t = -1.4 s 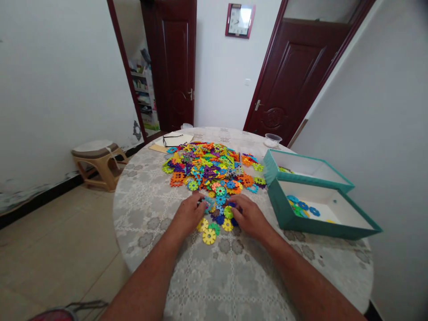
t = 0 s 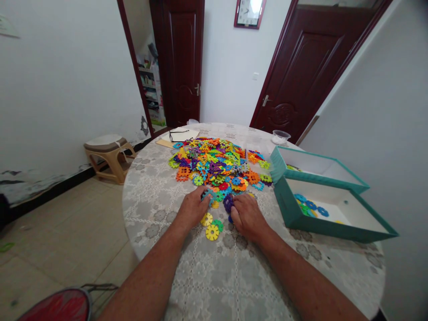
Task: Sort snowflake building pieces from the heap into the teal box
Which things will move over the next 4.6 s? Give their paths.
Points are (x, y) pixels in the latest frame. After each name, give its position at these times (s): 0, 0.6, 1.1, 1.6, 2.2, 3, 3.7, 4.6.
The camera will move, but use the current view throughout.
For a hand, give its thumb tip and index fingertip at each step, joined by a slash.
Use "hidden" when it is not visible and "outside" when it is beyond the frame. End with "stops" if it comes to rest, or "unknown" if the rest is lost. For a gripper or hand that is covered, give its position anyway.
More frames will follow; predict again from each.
dark purple building pieces: (229, 204) (220, 204) (222, 204) (218, 197) (218, 197) (222, 200) (296, 157) hidden
left hand: (209, 196)/(211, 191) (214, 201)/(219, 198) (220, 208)/(226, 201) (216, 199)/(220, 193) (216, 198)/(221, 193) (220, 202)/(224, 191) (217, 199)/(218, 196) (215, 210)/(216, 205)
right hand: (232, 209)/(230, 209) (223, 211)/(225, 201) (225, 208)/(224, 200) (250, 201)/(249, 192) (245, 201)/(236, 187) (229, 212)/(223, 193) (294, 159)/(297, 150) (252, 206)/(249, 204)

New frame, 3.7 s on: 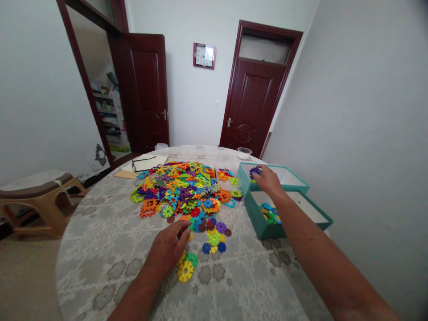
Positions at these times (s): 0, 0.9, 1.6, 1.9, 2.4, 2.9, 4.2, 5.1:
green snowflake piece: (192, 259) (192, 259) (216, 254) (223, 253) stops
left hand: (188, 230)/(191, 227) (187, 244)/(189, 237) (203, 261)/(206, 240) (211, 245)/(213, 229) (207, 249)/(211, 234) (207, 250)/(211, 237) (208, 246)/(212, 238) (213, 241)/(216, 221)
right hand: (255, 174)/(256, 166) (226, 229)/(224, 226) (227, 230)/(226, 231) (229, 228)/(226, 229) (231, 232)/(229, 230) (219, 238)/(221, 233) (218, 245)/(217, 238) (224, 232)/(221, 230)

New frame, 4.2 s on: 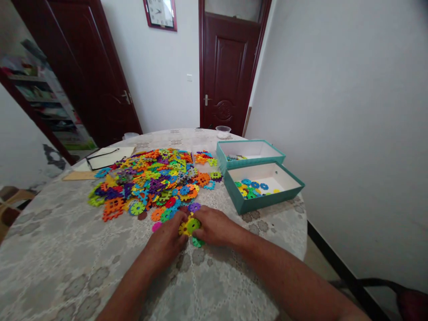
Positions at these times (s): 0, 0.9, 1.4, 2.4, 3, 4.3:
bunch of yellow and lime snowflake pieces: (189, 226) (194, 221) (245, 184) hidden hidden hidden
green snowflake piece: (198, 240) (198, 240) (198, 240) (193, 236) (188, 235) hidden
bunch of small yellow and blue snowflake pieces: hidden hidden (199, 226) (199, 226) (194, 223) (190, 232)
left hand: (185, 236)/(189, 227) (189, 231)/(191, 210) (197, 252)/(192, 226) (194, 244)/(191, 234) (194, 243)/(193, 231) (187, 245)/(187, 236)
right hand: (196, 233)/(194, 225) (199, 219)/(196, 218) (241, 180)/(240, 177) (208, 239)/(205, 233) (197, 235)/(195, 237) (212, 216)/(212, 216)

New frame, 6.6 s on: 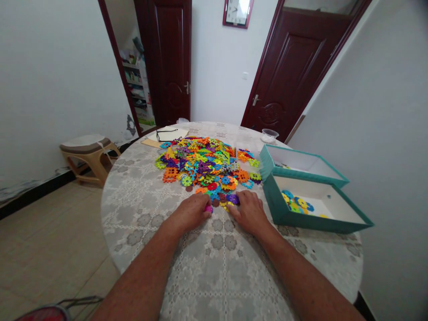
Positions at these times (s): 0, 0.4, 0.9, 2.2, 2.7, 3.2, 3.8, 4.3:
bunch of purple, yellow and pink snowflake pieces: (231, 201) (225, 208) (227, 215) (227, 214) (228, 213) (230, 210) (295, 186) hidden
left hand: (208, 213)/(209, 209) (213, 213)/(215, 212) (219, 217)/(222, 214) (221, 219)/(229, 202) (220, 217)/(231, 207) (223, 216)/(232, 205) (203, 189)/(205, 185) (216, 205)/(215, 187)
right hand: (230, 205)/(235, 196) (227, 210)/(228, 204) (238, 214)/(235, 203) (230, 220)/(223, 211) (229, 220)/(228, 214) (230, 219)/(228, 210) (291, 185)/(293, 181) (239, 208)/(235, 197)

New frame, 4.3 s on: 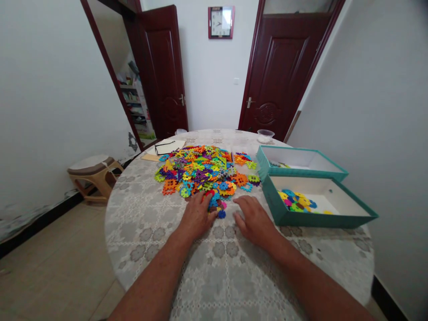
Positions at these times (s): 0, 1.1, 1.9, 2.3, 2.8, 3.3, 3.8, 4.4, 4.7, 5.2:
bunch of red and green snowflake pieces: hidden (233, 212) (233, 215) (231, 215) (239, 209) (291, 184) (283, 191) hidden hidden hidden
left hand: (216, 212)/(214, 194) (218, 230)/(220, 211) (222, 226)/(228, 215) (223, 223)/(228, 214) (220, 221)/(226, 208) (214, 228)/(220, 215) (215, 229)/(218, 219) (214, 229)/(220, 218) (219, 228)/(224, 220) (222, 228)/(230, 215)
right hand: (238, 213)/(233, 202) (232, 216)/(234, 207) (234, 221)/(225, 210) (233, 220)/(231, 221) (241, 212)/(237, 213) (288, 186)/(284, 182) (278, 189)/(271, 184) (227, 236)/(228, 218) (228, 232)/(230, 224) (231, 229)/(233, 228)

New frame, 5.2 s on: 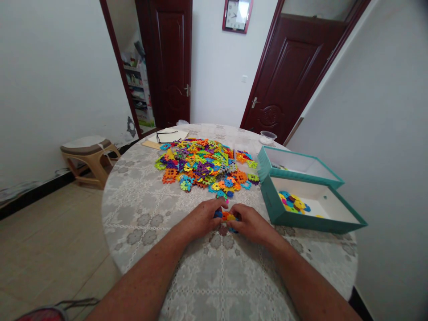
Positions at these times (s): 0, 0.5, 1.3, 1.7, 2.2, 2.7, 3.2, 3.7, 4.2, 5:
bunch of orange, blue and yellow snowflake pieces: (225, 216) (226, 216) (288, 184) hidden hidden hidden hidden hidden hidden hidden
bunch of small brown and blue snowflake pieces: hidden hidden (230, 222) (230, 222) (230, 221) (236, 222) (231, 228) (225, 229) (222, 235) (235, 215)
small yellow snowflake piece: hidden hidden (220, 211) (220, 214) (218, 215) (217, 216) (208, 196) (199, 225) (201, 227) hidden
green snowflake piece: hidden hidden hidden hidden hidden hidden (203, 224) (204, 224) (204, 224) (227, 205)
left hand: (220, 221)/(229, 210) (224, 225)/(236, 198) (218, 220)/(223, 210) (221, 218)/(221, 215) (215, 217)/(217, 215) (213, 217)/(217, 215) (209, 198)/(210, 198) (202, 223)/(210, 214) (198, 230)/(202, 223) (226, 206)/(222, 209)
right hand: (228, 223)/(231, 222) (226, 221)/(220, 222) (288, 187)/(287, 188) (280, 190)/(276, 187) (231, 221)/(228, 219) (236, 226)/(232, 221) (235, 234)/(228, 229) (227, 235)/(222, 231) (224, 243)/(215, 239) (230, 203)/(227, 205)

